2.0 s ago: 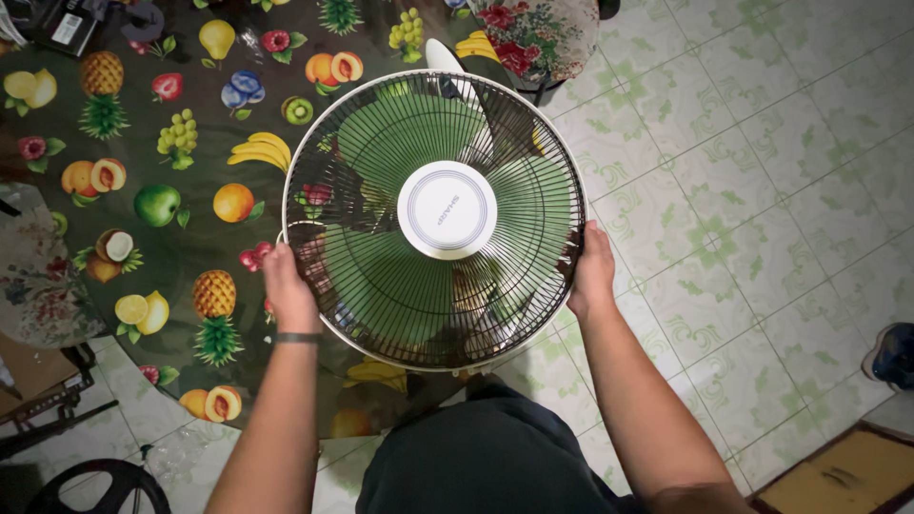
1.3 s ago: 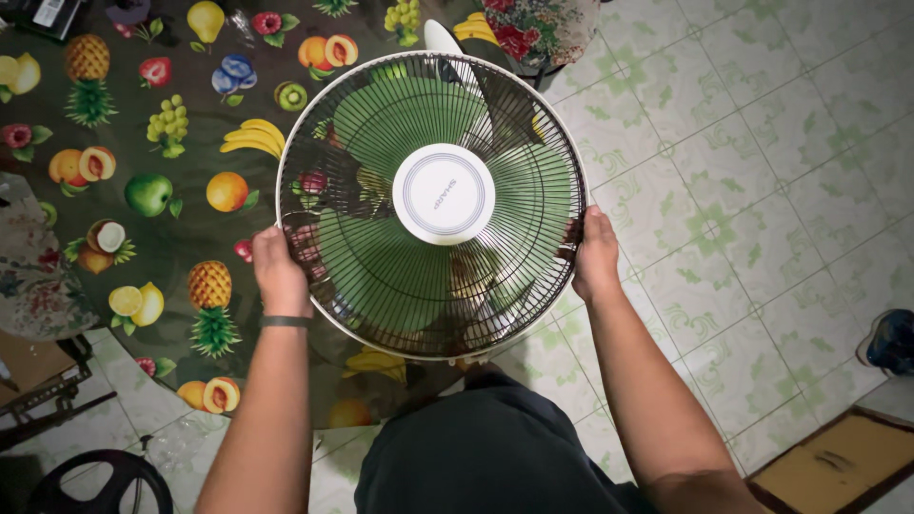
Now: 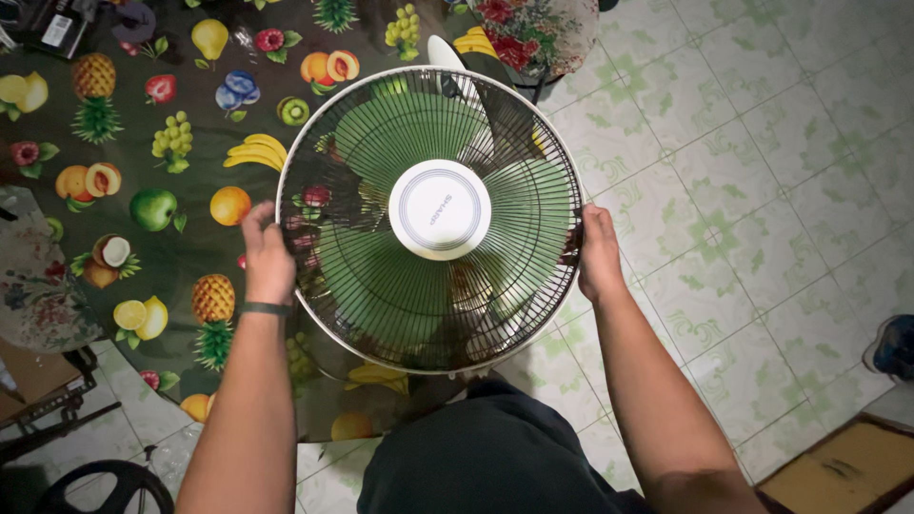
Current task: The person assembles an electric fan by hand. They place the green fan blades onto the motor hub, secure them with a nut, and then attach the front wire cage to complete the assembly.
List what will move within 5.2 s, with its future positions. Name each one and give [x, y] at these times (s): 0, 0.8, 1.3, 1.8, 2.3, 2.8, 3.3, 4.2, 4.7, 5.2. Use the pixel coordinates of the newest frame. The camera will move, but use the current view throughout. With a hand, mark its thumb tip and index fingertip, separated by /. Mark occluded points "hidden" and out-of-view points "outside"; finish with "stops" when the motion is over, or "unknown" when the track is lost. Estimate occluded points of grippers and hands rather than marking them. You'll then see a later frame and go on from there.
electric fan with green blades and wire cage: [438, 211] [446, 217] [451, 214] [451, 214] [446, 217] [444, 225] [412, 248] [414, 247] [413, 250] [413, 239]
left hand: [269, 222]/[271, 203] [283, 171]/[307, 180] [285, 174]/[296, 182] [283, 174]/[291, 182] [276, 180]/[284, 187] [279, 222]/[284, 195] [239, 258]/[253, 234] [241, 224]/[253, 229] stops
right hand: [590, 207]/[579, 216] [579, 160]/[573, 172] [586, 157]/[575, 170] [584, 157]/[573, 164] [585, 168]/[574, 152] [585, 176]/[575, 164] [559, 181]/[546, 176] [543, 171]/[540, 188] [550, 184]/[537, 169] [548, 175]/[536, 163]

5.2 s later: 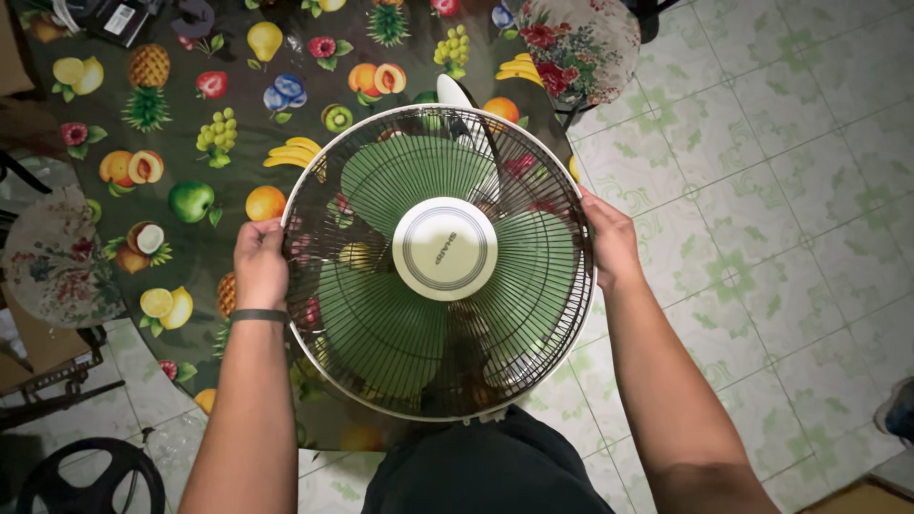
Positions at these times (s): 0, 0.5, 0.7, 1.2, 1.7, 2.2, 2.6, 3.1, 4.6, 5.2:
left hand: [275, 221]/[282, 223] [276, 220]/[288, 218] [279, 226]/[298, 226] [274, 239]/[292, 239] [267, 242]/[278, 241] [263, 247]/[288, 253] [263, 245]/[293, 251] [270, 286]/[289, 291] [375, 398]/[360, 394] [410, 405]/[414, 399]
right hand: [587, 200]/[574, 186] [585, 200]/[570, 190] [585, 202]/[570, 190] [586, 199]/[566, 189] [584, 202]/[568, 193] [587, 204]/[572, 218] [588, 204]/[570, 215] [600, 243]/[587, 247] [561, 372]/[562, 362] [535, 384]/[539, 390]

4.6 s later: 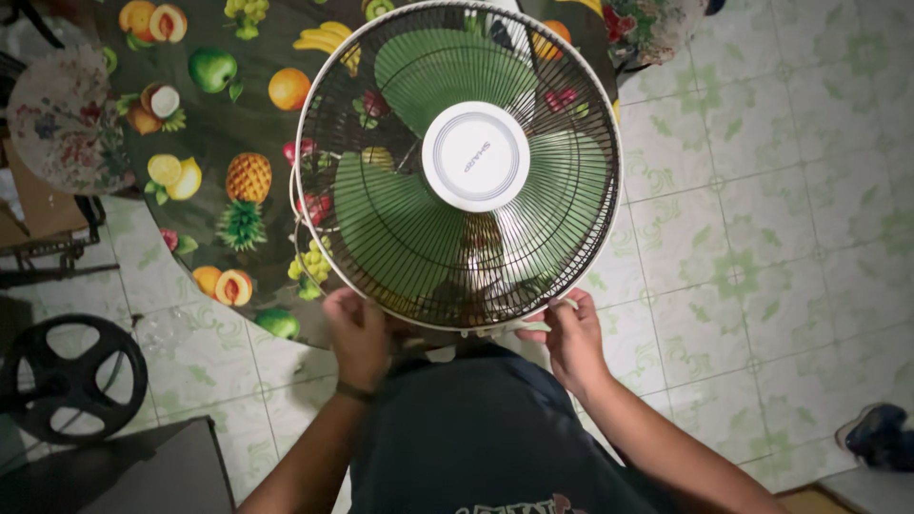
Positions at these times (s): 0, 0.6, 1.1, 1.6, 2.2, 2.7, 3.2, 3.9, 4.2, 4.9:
left hand: [370, 300]/[355, 294] [403, 310]/[407, 307] [404, 307]/[410, 306] [399, 308]/[406, 302] [400, 308]/[405, 305] [401, 309]/[403, 303] [403, 308]/[408, 303] [399, 324]/[408, 265] [422, 315]/[417, 251] [454, 328]/[449, 274]
right hand: [555, 301]/[557, 293] [527, 311]/[530, 317] [532, 309]/[529, 310] [523, 309]/[522, 308] [524, 307]/[525, 310] [525, 310]/[522, 303] [509, 322]/[505, 316] [505, 323]/[504, 319] [502, 321]/[503, 319] [471, 336]/[468, 337]

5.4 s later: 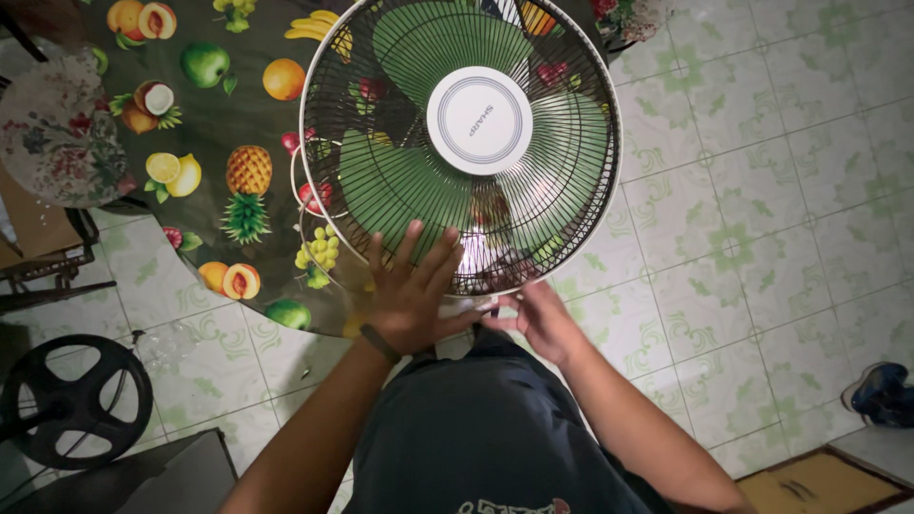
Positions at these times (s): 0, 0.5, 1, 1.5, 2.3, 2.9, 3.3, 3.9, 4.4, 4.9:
electric fan with green blades and wire cage: [477, 124] [473, 130] [471, 129] [471, 130] [473, 131] [473, 127] [451, 133] stops
left hand: [478, 309]/[458, 244] [479, 314]/[460, 241] [475, 311]/[460, 243] [474, 311]/[463, 241] [487, 311]/[459, 243] [480, 309]/[456, 240] [451, 257]/[426, 200] [406, 208]/[376, 154] [380, 188]/[361, 140] [368, 184]/[350, 138]
right hand: [526, 277]/[503, 267] [572, 242]/[518, 228] [544, 249]/[524, 233] [543, 249]/[526, 233] [542, 253]/[516, 237] [559, 249]/[535, 233] [585, 223]/[624, 202] [525, 192]/[539, 142] [518, 189]/[516, 136] [525, 181]/[524, 129]

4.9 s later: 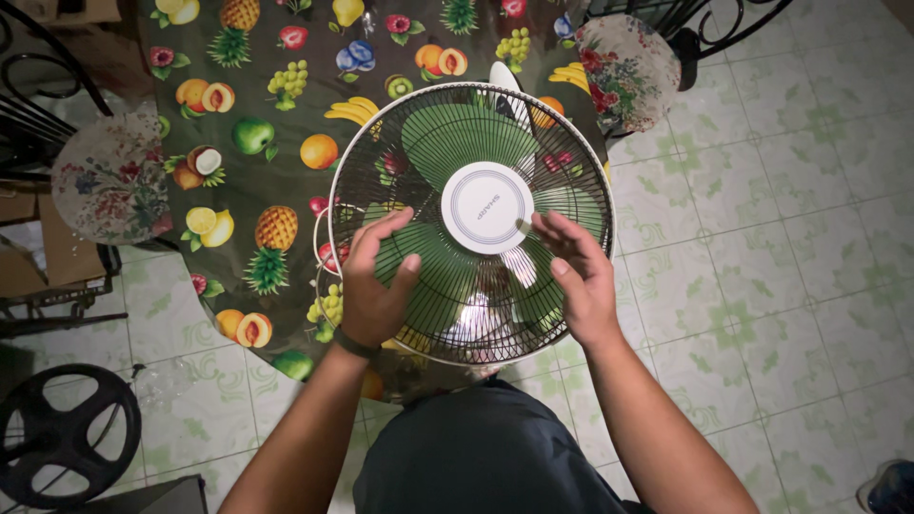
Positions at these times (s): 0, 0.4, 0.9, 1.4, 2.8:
left hand: [419, 257]/[405, 216] [417, 260]/[405, 222] [417, 262]/[407, 225] [430, 264]/[419, 227] [430, 264]/[419, 230]
right hand: [553, 260]/[552, 215] [562, 262]/[562, 218] [572, 261]/[571, 218] [570, 262]/[570, 219] [566, 268]/[566, 225]

